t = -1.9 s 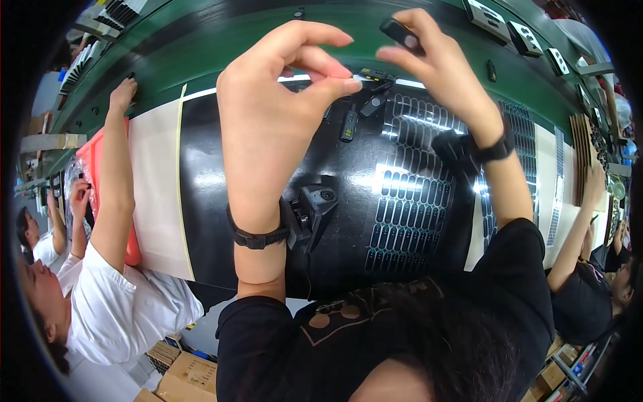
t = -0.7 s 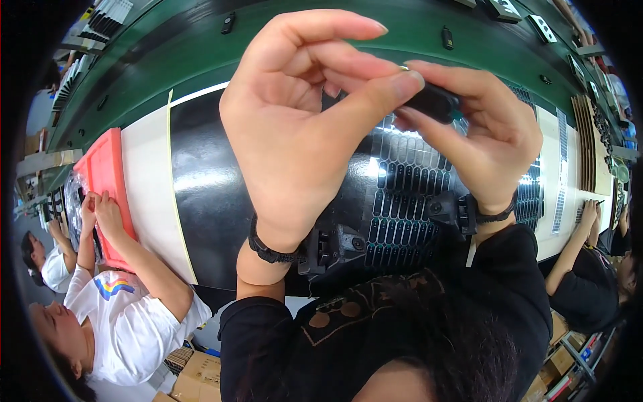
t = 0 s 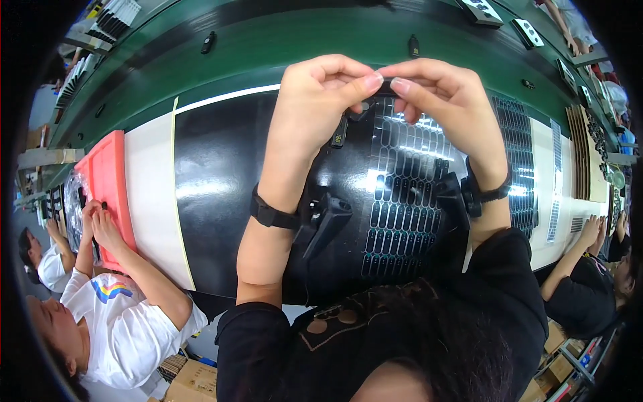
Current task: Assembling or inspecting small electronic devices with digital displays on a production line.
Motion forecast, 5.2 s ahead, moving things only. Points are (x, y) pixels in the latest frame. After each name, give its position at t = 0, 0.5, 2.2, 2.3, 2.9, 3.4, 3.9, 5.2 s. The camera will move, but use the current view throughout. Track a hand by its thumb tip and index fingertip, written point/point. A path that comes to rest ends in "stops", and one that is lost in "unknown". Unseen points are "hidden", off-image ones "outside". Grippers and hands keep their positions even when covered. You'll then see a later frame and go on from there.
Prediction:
black display device: (387, 87) (396, 103) (291, 37) (291, 37) (291, 37) (291, 37) (291, 37) hidden
black display device: (414, 45) (414, 45) (437, 110) (437, 112) (431, 80) (439, 119) (442, 121) (416, 151)
black oval cover with teal tab: (387, 91) (399, 107) hidden hidden hidden hidden hidden hidden
black oval cover with teal tab: hidden hidden hidden hidden (437, 106) (440, 124) (441, 126) (412, 151)
black oval cover with teal tab: hidden hidden hidden hidden (408, 134) (394, 166) (390, 167) hidden
left hand: (378, 81)/(374, 73) (370, 84)/(378, 71) (450, 157)/(449, 152) (452, 157)/(451, 153) (397, 106)/(391, 85) (401, 113)/(392, 107) (408, 117)/(398, 113) (405, 100)/(413, 110)
right hand: (399, 89)/(383, 75) (408, 90)/(389, 89) (439, 112)/(438, 113) (438, 115)/(436, 115) (428, 101)/(430, 59) (426, 142)/(438, 101) (424, 140)/(434, 103) (414, 129)/(393, 133)

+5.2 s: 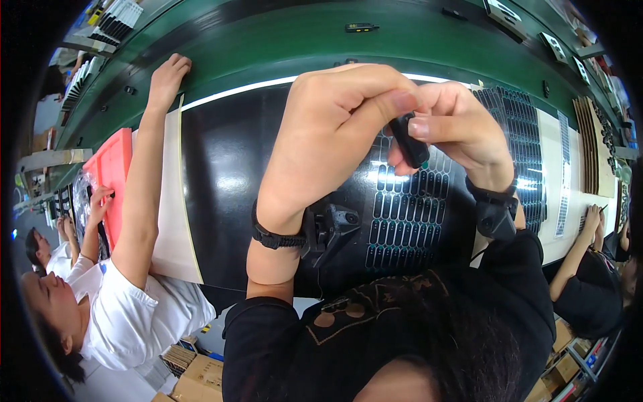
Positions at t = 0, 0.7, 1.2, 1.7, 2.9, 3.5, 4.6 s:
black display device: (409, 139) (277, 37) stops
black display device: (362, 27) (366, 26) (370, 25) (383, 109) hidden (214, 313) (214, 313)
clear sheet of black oval covers: (410, 191) (410, 191) (410, 191) (410, 191) (410, 191) (410, 191) (476, 207)
black oval cover with teal tab: hidden (270, 82) (329, 72) (401, 102) hidden hidden hidden
left hand: (398, 90)/(409, 100) (267, 69)/(260, 50) (301, 75)/(281, 41) (357, 99)/(332, 45) (304, 28)/(289, 10) (317, 67)/(309, 53) (435, 271)/(445, 228)
right hand: (410, 119)/(391, 124) (304, 19)/(309, 11) (360, 36)/(356, 20) (401, 121)/(395, 72) (397, 23)/(403, 7) (407, 38)/(420, 33) (505, 257)/(500, 252)

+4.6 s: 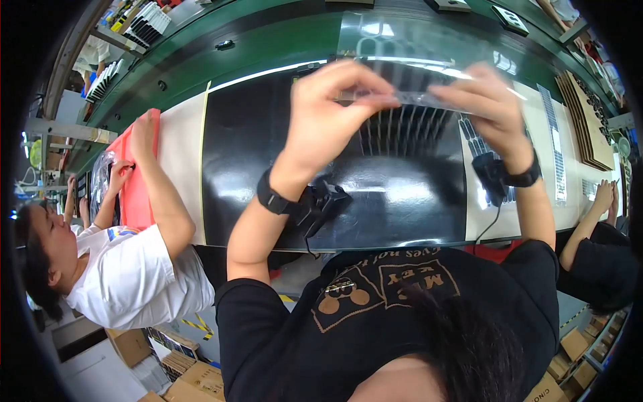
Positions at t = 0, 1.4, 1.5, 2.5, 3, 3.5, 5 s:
clear sheet of black oval covers: (417, 85) (401, 110) (401, 112) (402, 108) (403, 103) (398, 100) (393, 108)
left hand: (382, 112)/(376, 75) (376, 186)/(381, 138) (367, 182)/(370, 136) (373, 127)/(371, 129) (389, 133)/(369, 124) (369, 171)/(361, 130) (376, 88)/(372, 86)
right hand: (453, 111)/(437, 94) (433, 140)/(435, 131) (434, 139)/(435, 131) (432, 131)/(435, 132) (418, 129)/(436, 117) (425, 127)/(438, 115) (386, 76)/(391, 61)

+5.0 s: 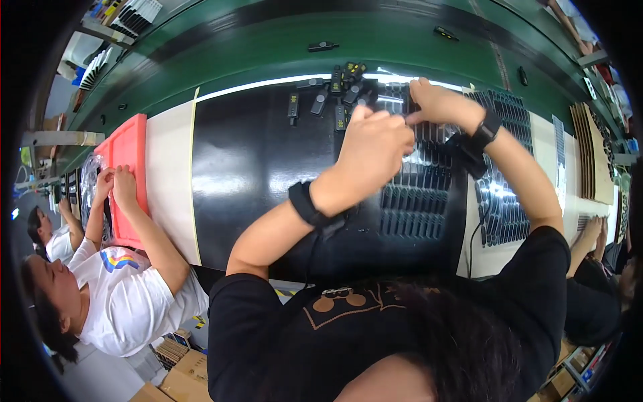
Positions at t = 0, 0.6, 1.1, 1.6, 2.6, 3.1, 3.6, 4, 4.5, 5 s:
black display device: (323, 46) (307, 13) (385, 50) (392, 53) (314, 20) (252, 32) hidden hidden hidden hidden
black display device: (446, 33) (446, 33) (446, 33) (446, 33) hidden hidden (388, 66) (390, 73) (388, 64) (371, 59)
black oval cover with teal tab: hidden (347, 74) (399, 64) (406, 68) hidden hidden hidden hidden hidden hidden
black oval cover with teal tab: hidden (319, 103) (364, 86) hidden hidden (316, 62) (371, 62) (385, 70) (392, 66) (384, 82)
left hand: (404, 149)/(401, 146) (317, 72)/(308, 73) (360, 51)/(354, 59) (372, 59)/(357, 61) (310, 49)/(300, 48) (304, 54)/(297, 49) (343, 60)/(340, 49) (355, 59)/(348, 50) (361, 61)/(354, 53) (362, 59)/(361, 57)
right hand: (411, 116)/(418, 96) (307, 28)/(309, 16) (396, 85)/(404, 48) (403, 92)/(411, 53) (336, 15)/(337, 19) (335, 9)/(347, 4) (381, 77)/(372, 42) (378, 86)/(375, 51) (385, 81)/(380, 49) (385, 61)/(371, 49)

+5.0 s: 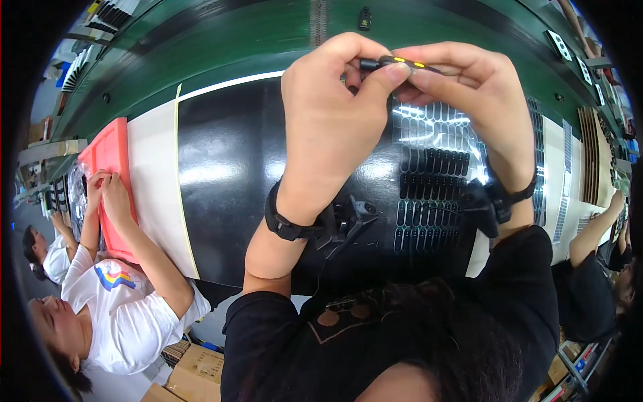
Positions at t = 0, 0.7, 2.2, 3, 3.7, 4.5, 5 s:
black display device: (407, 66) (403, 133) (211, 9) hidden hidden hidden hidden
black display device: (365, 18) (365, 18) (446, 70) (419, 68) (317, 8) stops
black display device: (579, 93) (579, 93) (579, 93) (579, 93) (349, 23) (439, 104) (484, 100)
black oval cover with teal tab: (427, 105) (408, 135) hidden hidden hidden hidden hidden
left hand: (392, 63)/(389, 60) (376, 80)/(378, 77) (404, 65)/(386, 34) (400, 66)/(386, 63) (307, 24)/(301, 28) (449, 148)/(446, 144) (457, 111)/(442, 55)
right hand: (424, 71)/(402, 49) (404, 94)/(383, 115) (439, 101)/(450, 52) (433, 79)/(427, 50) (341, 27)/(349, 13) (442, 99)/(437, 100) (470, 117)/(480, 83)

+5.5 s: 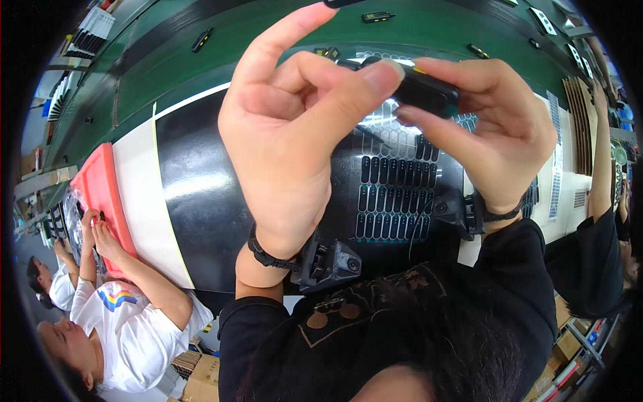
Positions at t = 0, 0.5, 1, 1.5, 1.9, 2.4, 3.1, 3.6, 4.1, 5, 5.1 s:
black display device: (417, 88) (391, 86) (371, 109) (363, 144) (361, 172) hidden hidden hidden hidden hidden hidden
black display device: (378, 17) (378, 17) (378, 17) (378, 17) (378, 17) (240, 39) (360, 46) (365, 83) (370, 83) hidden hidden
black oval cover with teal tab: (422, 96) (411, 92) (398, 106) (380, 137) (383, 161) hidden hidden hidden hidden hidden hidden
black oval cover with teal tab: (344, 3) (334, 3) (369, 28) (277, 40) (218, 60) (168, 87) (302, 83) (376, 90) (383, 91) hidden hidden
black oval cover with teal tab: (370, 135) hidden hidden hidden hidden hidden (240, 170) (242, 138) (253, 139) (167, 98) (171, 94)
left hand: (365, 74)/(313, 16) (361, 57)/(320, 9) (359, 68)/(325, 20) (331, 58)/(307, 16) (326, 72)/(306, 30) (152, 80)/(142, 93) (235, 77)/(224, 59) (319, 86)/(276, 90) (324, 84)/(295, 82) (139, 83)/(139, 70) (153, 81)/(145, 71)
right hand: (415, 117)/(423, 65) (408, 116)/(414, 66) (399, 119)/(401, 77) (380, 106)/(354, 119) (375, 140)/(355, 144) (240, 37)/(241, 11) (368, 54)/(350, 30) (361, 124)/(377, 50) (369, 119)/(377, 48) (225, 60)/(227, 44) (213, 20)/(227, 9)

